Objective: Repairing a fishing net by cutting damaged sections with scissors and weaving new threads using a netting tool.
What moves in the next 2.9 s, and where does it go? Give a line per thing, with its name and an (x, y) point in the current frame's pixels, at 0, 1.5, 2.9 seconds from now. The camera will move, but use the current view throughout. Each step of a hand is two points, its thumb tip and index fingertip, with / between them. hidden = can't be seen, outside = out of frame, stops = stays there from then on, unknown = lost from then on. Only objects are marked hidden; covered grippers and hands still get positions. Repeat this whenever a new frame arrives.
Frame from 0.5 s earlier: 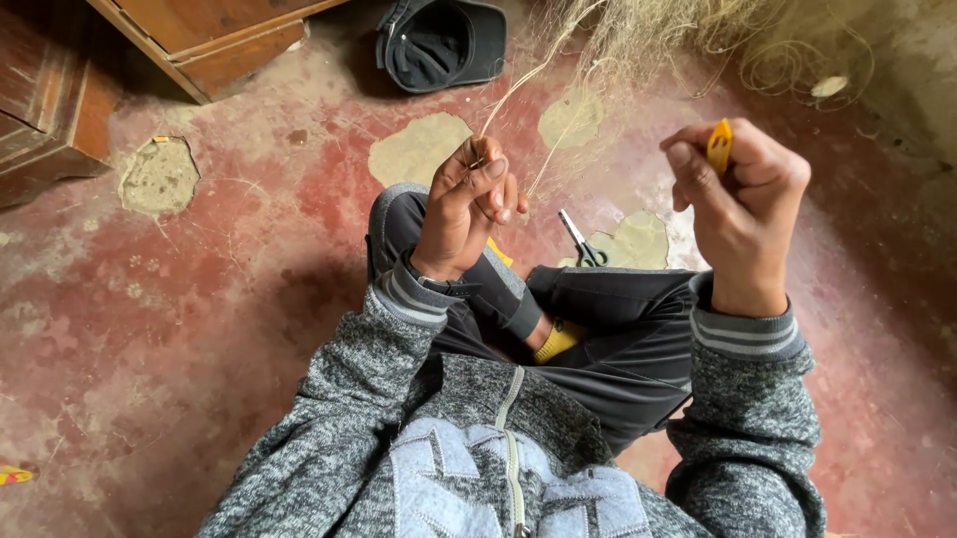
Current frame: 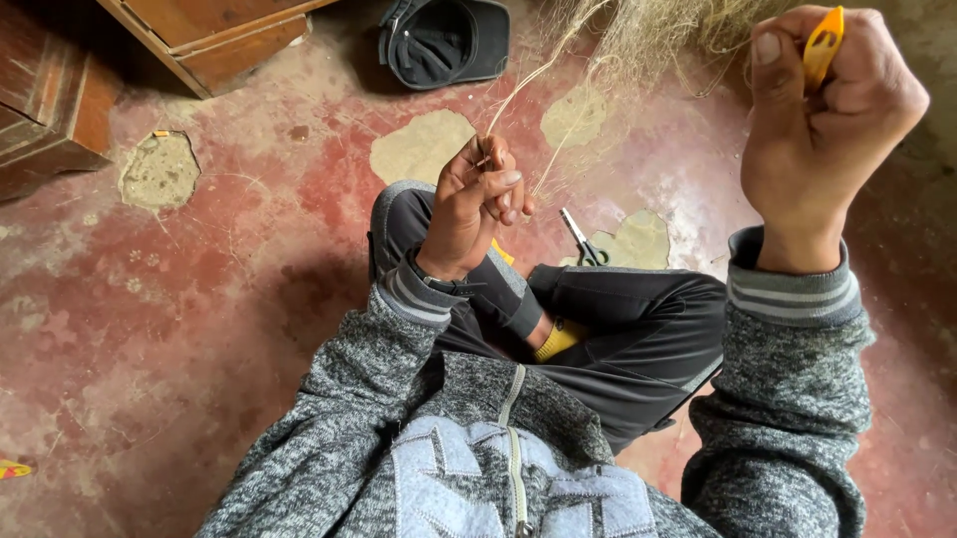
yellow netting needle: (822, 46) (596, 139) (592, 289)
pale fishing net: (613, 42) (624, 32) (633, 40)
left hand: (518, 175)/(502, 169) (497, 151)/(483, 154) (447, 149)/(486, 162)
right hand: (773, 19)/(760, 42) (560, 145)/(554, 143) (566, 276)/(557, 274)

